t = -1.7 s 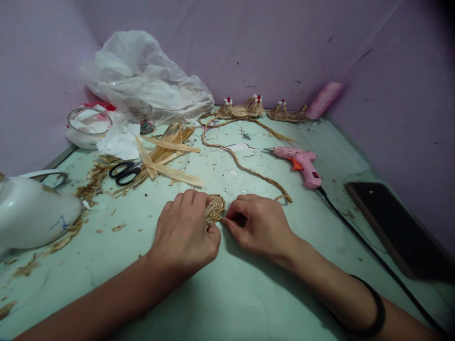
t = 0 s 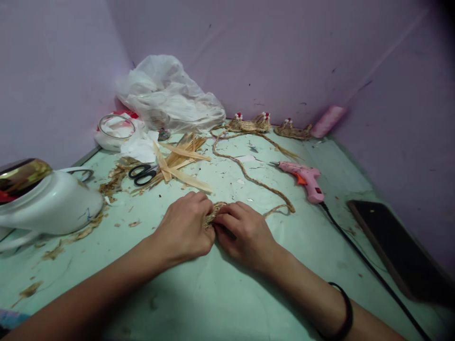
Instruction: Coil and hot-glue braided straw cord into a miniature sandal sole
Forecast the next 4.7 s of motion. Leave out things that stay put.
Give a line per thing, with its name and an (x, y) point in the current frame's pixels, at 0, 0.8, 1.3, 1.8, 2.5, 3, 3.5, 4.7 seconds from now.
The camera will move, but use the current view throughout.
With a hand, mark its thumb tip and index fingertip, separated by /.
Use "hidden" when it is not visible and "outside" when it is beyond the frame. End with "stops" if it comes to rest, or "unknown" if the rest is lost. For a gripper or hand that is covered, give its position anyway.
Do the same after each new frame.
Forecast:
coiled braided straw sole with trailing cord: (214, 214) (212, 219) (218, 215) (220, 212) (212, 200) (201, 193) stops
pink hot glue gun: (304, 175) (304, 175) (304, 175) (304, 175) (318, 167) (290, 197) (280, 204) (285, 198)
left hand: (207, 224)/(209, 224) (209, 226)/(214, 229) (208, 226)/(211, 220) (214, 223)/(215, 211) (205, 210)/(211, 191) (197, 200)/(198, 182) stops
right hand: (219, 226)/(212, 226) (218, 225)/(210, 226) (241, 222)/(234, 216) unknown

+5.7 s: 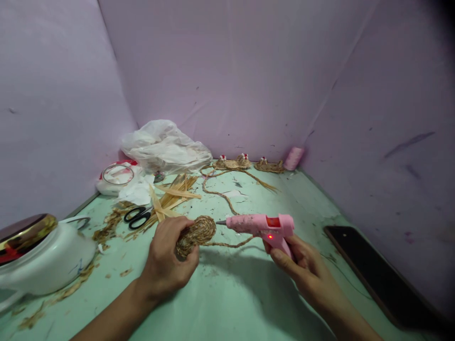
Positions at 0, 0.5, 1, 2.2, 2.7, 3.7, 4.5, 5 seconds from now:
coiled braided straw sole with trailing cord: (195, 236) (197, 237) (200, 239) (209, 265) (210, 264) (211, 264) (217, 265) (216, 265)
pink hot glue gun: (267, 227) (268, 228) (267, 227) (280, 209) stops
left hand: (191, 244)/(193, 225) (193, 245)/(196, 227) (194, 247)/(199, 229) (203, 273)/(208, 253) (204, 273)/(210, 254) (200, 276)/(210, 257) (205, 273)/(218, 259) (206, 272)/(219, 260)
right hand: (271, 248)/(268, 250) (270, 247)/(270, 250) (270, 247)/(267, 249) (232, 279)/(237, 280) (233, 270)/(240, 271) (233, 247)/(230, 248) (234, 250)/(235, 250) (231, 247)/(234, 241)

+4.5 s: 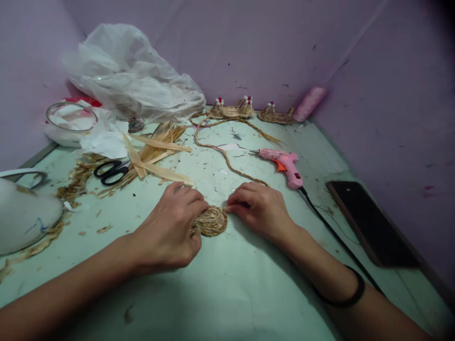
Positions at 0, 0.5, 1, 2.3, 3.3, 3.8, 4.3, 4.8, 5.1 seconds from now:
coiled braided straw sole with trailing cord: (208, 221) (206, 220) (203, 221) (196, 226) (200, 208) (226, 218) (212, 212) (198, 206) (168, 182)
left hand: (194, 229)/(209, 215) (194, 228)/(210, 216) (200, 235)/(208, 212) (189, 223)/(190, 222) (204, 222)/(187, 206) (223, 240)/(218, 221) (199, 201)/(195, 190) (202, 214)/(204, 206) (173, 192)/(172, 181)
right hand: (227, 205)/(228, 205) (223, 203)/(227, 197) (219, 231)/(213, 229) (200, 234)/(198, 236) (237, 224)/(238, 212) (225, 229)/(231, 203) (233, 215)/(236, 203) (212, 245)/(217, 210) (256, 204)/(254, 196)

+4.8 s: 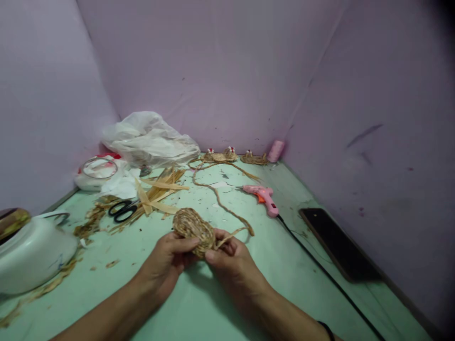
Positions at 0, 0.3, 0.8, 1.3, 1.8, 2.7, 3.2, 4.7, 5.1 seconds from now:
coiled braided straw sole with trailing cord: (194, 232) (171, 216) (173, 218) (175, 218) (176, 219) (176, 220) (176, 220) (180, 225) (181, 228)
pink hot glue gun: (262, 195) (262, 195) (259, 197) (252, 216) (252, 204) (242, 224) (240, 226) (244, 218) (243, 219)
left hand: (197, 239)/(198, 233) (175, 224)/(174, 215) (177, 226)/(179, 218) (181, 226)/(181, 218) (181, 227)/(183, 217) (177, 229)/(181, 219) (179, 228)/(183, 218) (181, 236)/(186, 227) (181, 239)/(186, 230)
right hand: (205, 258)/(208, 235) (238, 229)/(237, 224) (262, 208)/(259, 203) (259, 234)/(245, 228) (265, 223)/(247, 214) (251, 241)/(234, 227) (249, 243)/(234, 230) (251, 236)/(242, 237) (252, 236)/(242, 234)

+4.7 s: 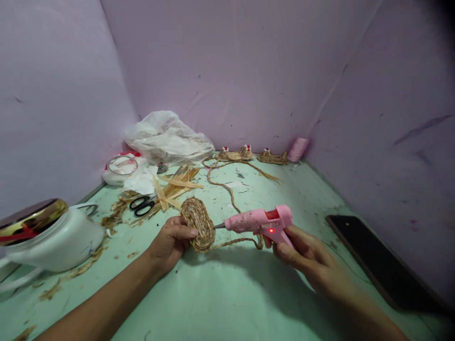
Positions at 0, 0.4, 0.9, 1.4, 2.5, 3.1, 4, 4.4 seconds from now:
coiled braided straw sole with trailing cord: (198, 224) (199, 227) (201, 229) (202, 232) (200, 242) (213, 247) stops
pink hot glue gun: (266, 223) (265, 223) (265, 223) (265, 222) (286, 202) stops
left hand: (199, 235)/(204, 227) (199, 238)/(204, 230) (200, 243)/(207, 235) (202, 246)/(210, 238) (202, 236)/(196, 234) (215, 251)/(212, 251) stops
right hand: (274, 243)/(263, 242) (275, 243)/(263, 239) (275, 243)/(269, 247) (275, 242)/(273, 249) (227, 268)/(226, 254) (230, 272)/(237, 273) (219, 282)/(220, 283) (221, 273)/(224, 273)

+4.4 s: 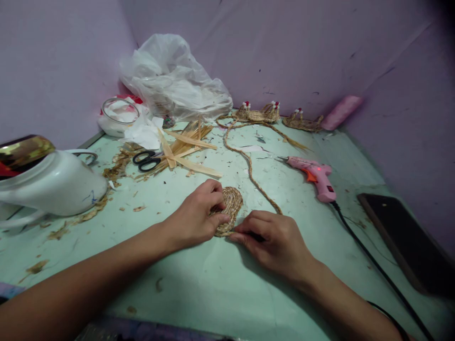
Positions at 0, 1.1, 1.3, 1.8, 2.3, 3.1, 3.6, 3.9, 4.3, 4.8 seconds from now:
coiled braided straw sole with trailing cord: (227, 211) (227, 210) (227, 210) (227, 210) (236, 206) (239, 206) (237, 204) (230, 207) (232, 208) (263, 174)
left hand: (227, 215)/(223, 216) (227, 214)/(222, 217) (227, 213)/(222, 218) (229, 213)/(225, 217) (233, 219)/(233, 205) (233, 215)/(232, 219) (234, 218)/(232, 213) (214, 190)/(211, 175) (223, 223)/(222, 206) (242, 166)/(242, 132)
right hand: (234, 236)/(236, 236) (244, 214)/(243, 215) (245, 212)/(245, 212) (244, 210)/(246, 214) (246, 218)/(247, 220) (256, 214)/(246, 211) (255, 213)/(247, 211) (249, 218)/(254, 206) (234, 228)/(234, 186) (268, 180)/(265, 172)

